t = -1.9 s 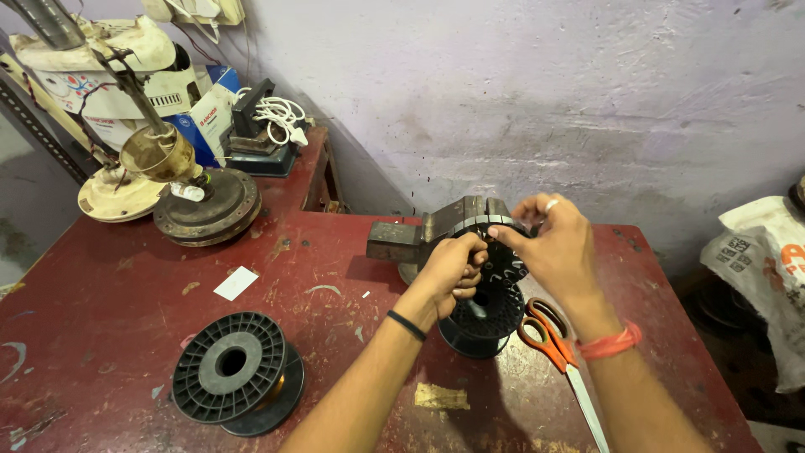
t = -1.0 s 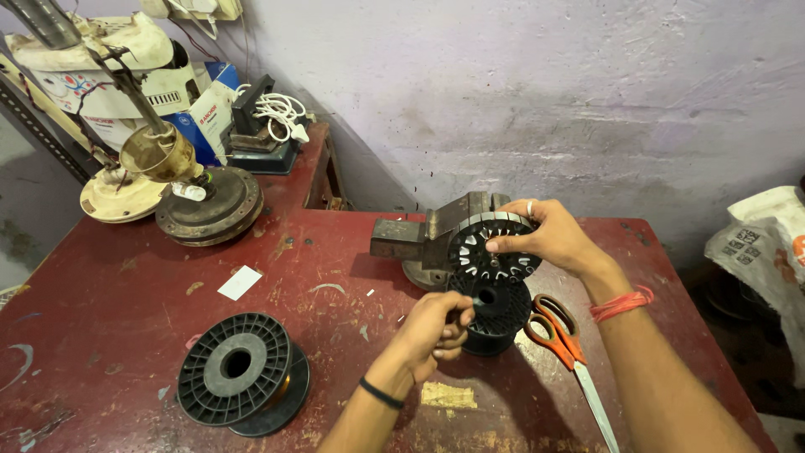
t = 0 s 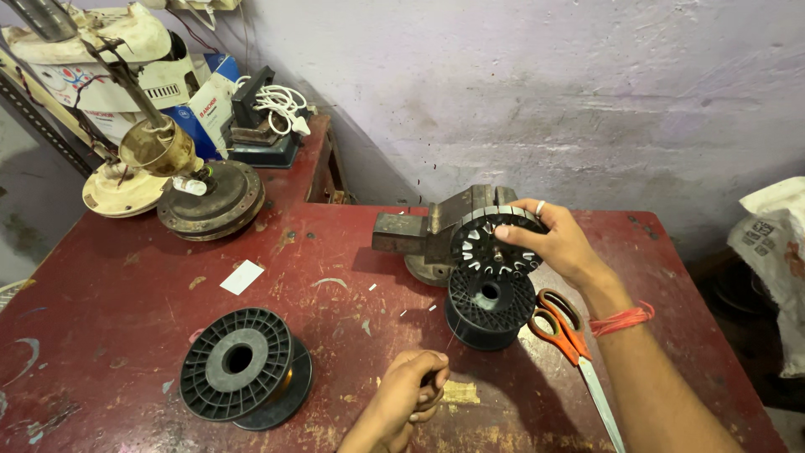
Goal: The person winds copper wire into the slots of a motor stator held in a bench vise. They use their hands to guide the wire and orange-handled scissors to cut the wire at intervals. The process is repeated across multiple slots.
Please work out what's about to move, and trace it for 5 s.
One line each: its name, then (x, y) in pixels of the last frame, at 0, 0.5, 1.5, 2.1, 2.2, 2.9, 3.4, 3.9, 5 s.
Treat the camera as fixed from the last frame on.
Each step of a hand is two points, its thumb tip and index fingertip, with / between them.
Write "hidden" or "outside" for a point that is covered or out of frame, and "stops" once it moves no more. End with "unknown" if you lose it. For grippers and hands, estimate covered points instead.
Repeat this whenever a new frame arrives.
orange-handled scissors: (581, 357) (581, 357) (581, 357) (581, 357) (581, 357) (580, 359) (669, 224) (591, 206) (602, 272)
thin copper wire strand: (452, 342) (477, 315) (466, 363) (506, 229) stops
left hand: (441, 356)/(435, 383) (463, 322)/(480, 333) (469, 396)/(472, 415) (488, 229)/(474, 186) (498, 220)/(490, 189) (497, 236)/(491, 212) (491, 231)/(490, 206) (490, 231)/(489, 206) (496, 230)/(494, 211)
right hand: (499, 234)/(497, 220) (498, 239)/(496, 217) (499, 231)/(496, 212) (513, 238)/(516, 200) (527, 253)/(536, 213) (582, 396)/(586, 401) (581, 231)/(575, 227) (531, 212)/(531, 209) (543, 247)/(543, 238)

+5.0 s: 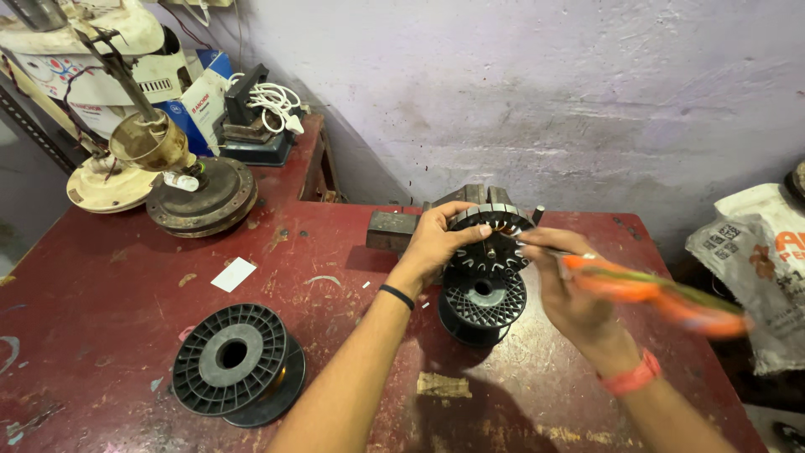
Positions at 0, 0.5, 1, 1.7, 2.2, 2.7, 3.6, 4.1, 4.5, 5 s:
orange-handled scissors: (591, 271) (593, 352) (564, 354) stops
thin copper wire strand: (501, 230) (479, 264) (500, 331) (488, 239) (491, 230) (480, 229) (475, 271) (469, 291) (467, 304) (461, 336)
left hand: (487, 231)/(486, 213) (483, 273)/(457, 264) (492, 346)/(495, 357) (467, 252)/(478, 280) (473, 231)/(477, 256) (472, 227)/(474, 259) (467, 280)/(460, 314) (462, 305)/(452, 337) (459, 318)/(447, 351) (454, 360)/(435, 394)
right hand: (533, 248)/(533, 239) (569, 378)/(579, 397) (553, 323)/(564, 306) (502, 239)/(502, 236) (498, 225)/(509, 221) (483, 228)/(480, 203) (487, 242)/(488, 225) (488, 241)/(487, 221) (490, 233)/(486, 219) (487, 228)/(484, 219)

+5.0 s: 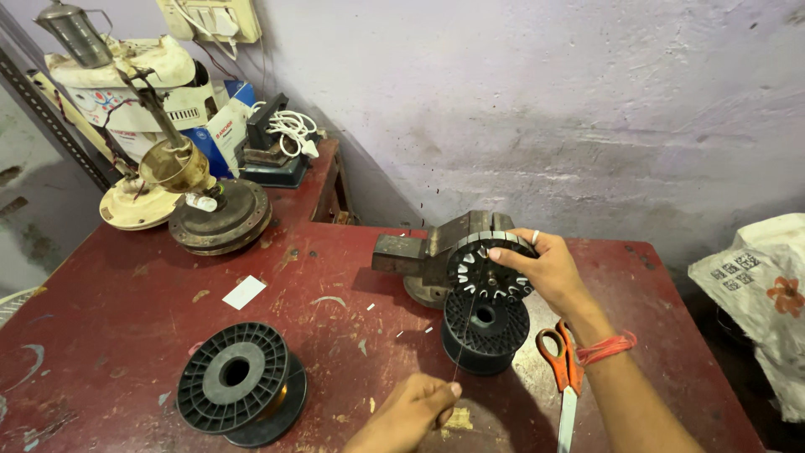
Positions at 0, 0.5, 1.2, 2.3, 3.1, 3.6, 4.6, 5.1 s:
orange-handled scissors: (569, 386) (569, 386) (540, 381) (639, 318) (593, 232) (645, 284) (570, 382) (570, 382)
thin copper wire strand: (458, 365) (495, 260) (495, 260) (495, 260) (495, 260) (495, 260) (495, 260) (486, 283)
left hand: (457, 388)/(438, 422) (443, 414)/(434, 385) (427, 301)/(400, 256) (490, 275)/(492, 250) (492, 280)/(497, 256) (489, 281)/(491, 251) (478, 402)/(463, 373) (453, 351)/(460, 364)
right hand: (494, 254)/(491, 245) (488, 254)/(491, 239) (535, 431)/(553, 433) (558, 294)/(556, 279) (527, 263)/(525, 257) (561, 284)/(557, 273) (525, 353)/(529, 324) (498, 304)/(494, 292)

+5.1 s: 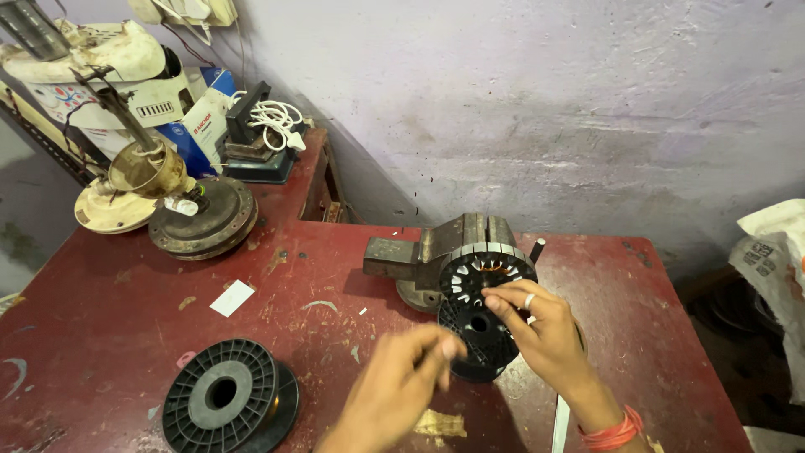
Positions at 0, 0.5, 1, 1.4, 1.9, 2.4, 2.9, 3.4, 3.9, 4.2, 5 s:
thin copper wire strand: (478, 302) (485, 272) (485, 252) (474, 257) (479, 267) (474, 269) (473, 284) (477, 295) (468, 317) (451, 367) (473, 303)
left hand: (445, 353)/(453, 364) (469, 250)/(475, 268) (475, 243)/(479, 265) (466, 257)/(462, 247) (474, 261)/(464, 259) (474, 265)/(466, 265) (473, 289)/(467, 283) (469, 305)/(476, 311) (453, 342)/(461, 345) (434, 397)/(441, 394) (286, 411)/(262, 343)
right hand: (491, 302)/(488, 290) (495, 283)/(499, 268) (493, 270)/(493, 246) (494, 268)/(495, 241) (492, 274)/(486, 256) (490, 274)/(484, 255) (493, 274)/(487, 258) (486, 274)/(483, 261) (483, 272)/(481, 258) (484, 271)/(482, 258) outside/(364, 414)

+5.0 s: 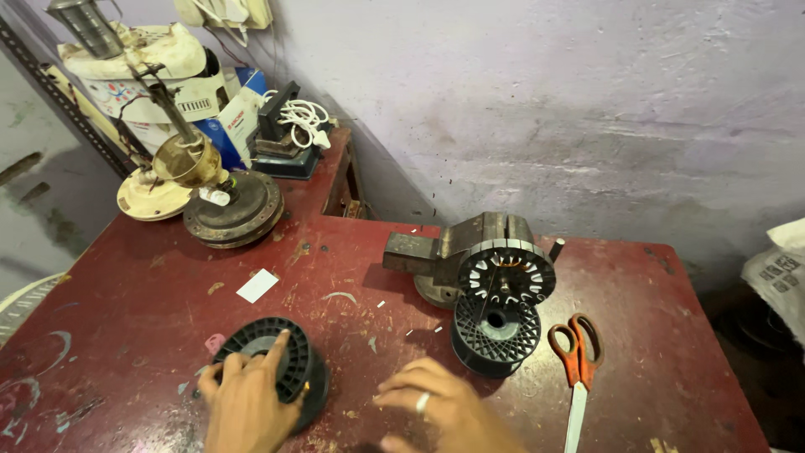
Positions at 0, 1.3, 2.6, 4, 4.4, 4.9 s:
black spool of copper wire: (268, 374) (319, 329) (225, 301) (358, 380) (372, 407) (385, 412)
thin copper wire strand: (491, 302) (504, 319) (558, 303) (532, 297) (510, 264) (507, 272)
left hand: (302, 400)/(282, 333) (265, 287)/(291, 273) (168, 314)/(186, 299) (371, 407)/(347, 330) (388, 418)/(403, 374) (508, 220)/(508, 195)
right hand: (383, 445)/(379, 405) (518, 346)/(503, 349) (615, 321)/(603, 322) (544, 303)/(559, 296) (583, 312)/(604, 296) (508, 274)/(519, 265)

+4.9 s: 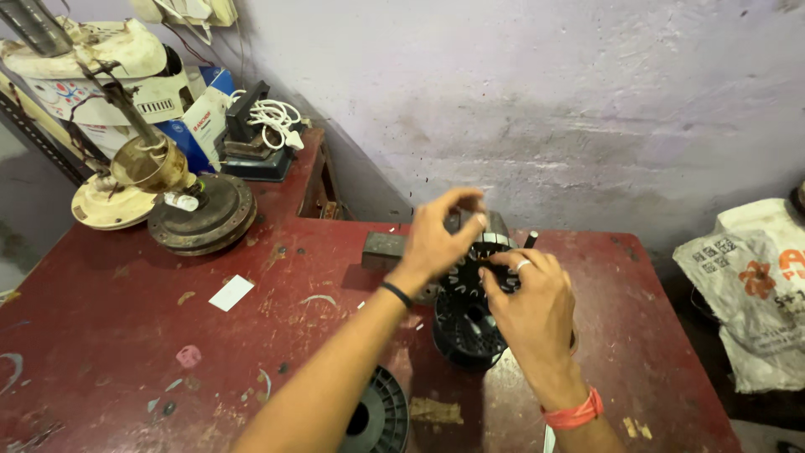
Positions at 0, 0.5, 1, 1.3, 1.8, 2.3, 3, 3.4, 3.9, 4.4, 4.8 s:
thin copper wire strand: (483, 267) (495, 285) (517, 247) (504, 224) (497, 217) (497, 267) (475, 267) (478, 266) (482, 304) (486, 290) (493, 257)
left hand: (482, 215)/(481, 191) (482, 265)/(492, 232) (484, 262)/(496, 226) (483, 265)/(496, 235) (487, 262)/(499, 227) (475, 260)/(496, 223) (456, 236)/(471, 217) (456, 246)/(475, 232) (455, 241)/(474, 235) (484, 259)/(486, 228) (482, 257)/(484, 225)
right hand: (484, 269)/(494, 260) (498, 291)/(505, 290) (525, 249)/(532, 248) (508, 217)/(519, 216) (501, 208)/(514, 211) (504, 273)/(505, 270) (476, 272)/(479, 270) (480, 272)/(482, 275) (486, 337)/(488, 328) (484, 407)/(486, 379) (541, 310)/(537, 257)

